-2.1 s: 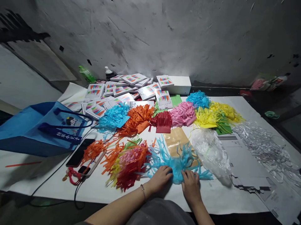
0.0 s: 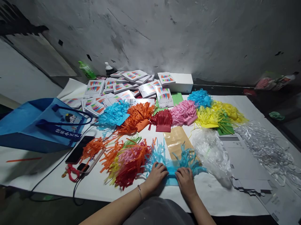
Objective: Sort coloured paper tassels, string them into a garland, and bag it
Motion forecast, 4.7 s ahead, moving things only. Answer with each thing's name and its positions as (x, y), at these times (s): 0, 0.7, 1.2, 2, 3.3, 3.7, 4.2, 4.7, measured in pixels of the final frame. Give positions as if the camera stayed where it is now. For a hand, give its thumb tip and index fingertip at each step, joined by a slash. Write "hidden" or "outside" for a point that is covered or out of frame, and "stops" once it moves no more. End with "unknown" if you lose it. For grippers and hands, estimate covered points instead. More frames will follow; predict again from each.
left hand: (168, 174)/(169, 174) (168, 169)/(170, 166) (170, 171)/(171, 170) (167, 169)/(166, 169) (168, 169)/(169, 170) (172, 169)/(170, 171) (169, 170)/(171, 171) (171, 171)/(173, 173)
right hand: (178, 173)/(175, 173) (175, 171)/(174, 172) (174, 171)/(172, 171) (178, 172)/(175, 171) (178, 169)/(175, 169) (174, 172)/(171, 171) (175, 168)/(173, 170) (175, 167)/(173, 168)

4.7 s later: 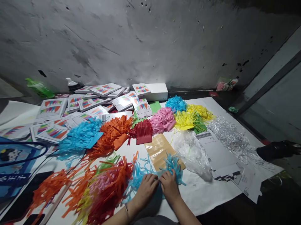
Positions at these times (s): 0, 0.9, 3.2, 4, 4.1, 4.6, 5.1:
light blue paper tassel: (159, 176) (168, 181) (174, 183) (165, 198) (163, 202) (164, 208) (164, 214)
left hand: (157, 185)/(159, 186) (179, 183)/(176, 186) (185, 147)/(185, 148) (166, 176)/(165, 181) (165, 178)/(163, 184) (164, 187)/(163, 195) (164, 189)/(163, 196)
right hand: (160, 179)/(158, 181) (184, 182)/(175, 176) (187, 177)/(183, 174) (170, 184)/(167, 187) (167, 187)/(165, 192) (169, 196)/(166, 201) (167, 196)/(167, 205)

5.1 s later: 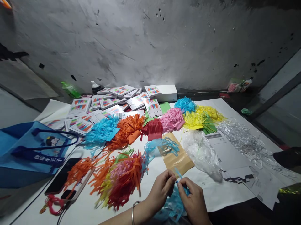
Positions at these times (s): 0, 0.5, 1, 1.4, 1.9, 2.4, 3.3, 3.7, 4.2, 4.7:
light blue paper tassel: (174, 201) (174, 202) (175, 203) (174, 200) (175, 197) (175, 197) (122, 173) stops
light blue paper tassel: (156, 147) (156, 147) (156, 147) (156, 147) (156, 147) (156, 147) (158, 147) (162, 156) (167, 174) (165, 173)
left hand: (176, 177)/(174, 183) (177, 178)/(175, 185) (178, 178)/(176, 184) (177, 176)/(175, 182) (178, 176)/(175, 180) (175, 178)/(173, 183) (120, 151)/(121, 149) (160, 165)/(164, 161) (162, 176)/(162, 179) (162, 171)/(160, 170)
right hand: (178, 183)/(178, 191) (178, 185)/(175, 192) (179, 183)/(178, 190) (179, 182)/(176, 187) (178, 181)/(175, 185) (176, 183)/(174, 182) (156, 148)/(153, 143) (165, 164)/(160, 161) (171, 173)/(169, 172) (168, 176)/(165, 175)

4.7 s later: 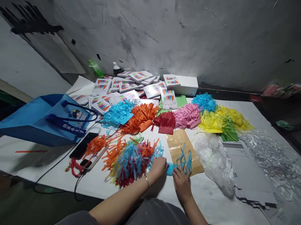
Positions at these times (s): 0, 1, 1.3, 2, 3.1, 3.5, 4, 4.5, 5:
light blue paper tassel: (171, 169) (171, 173) (171, 175) (170, 176) (168, 180) (169, 179) (170, 180) (170, 182) (170, 182)
left hand: (168, 166)/(167, 164) (169, 169)/(167, 168) (168, 174)/(170, 173) (166, 174)/(168, 176) (160, 178)/(162, 180) (163, 172)/(163, 173) (165, 177)/(166, 177) stops
right hand: (174, 174)/(171, 172) (175, 175)/(173, 174) (173, 176)/(171, 174) (180, 180)/(175, 173) (175, 185)/(172, 184) (177, 180)/(175, 181) (172, 182)/(171, 182) (174, 184)/(172, 185) (177, 182)/(175, 184)

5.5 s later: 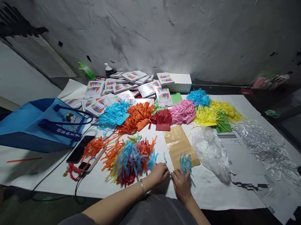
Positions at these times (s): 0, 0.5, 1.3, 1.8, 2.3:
light blue paper tassel: (170, 173) (171, 182) (188, 176) (193, 172) (198, 169)
left hand: (170, 171)/(170, 175) (178, 171)/(175, 173) (196, 165)/(192, 168) (202, 140)/(202, 143) (203, 146)/(198, 150)
right hand: (173, 176)/(170, 176) (179, 172)/(176, 171) (195, 171)/(188, 173) unknown

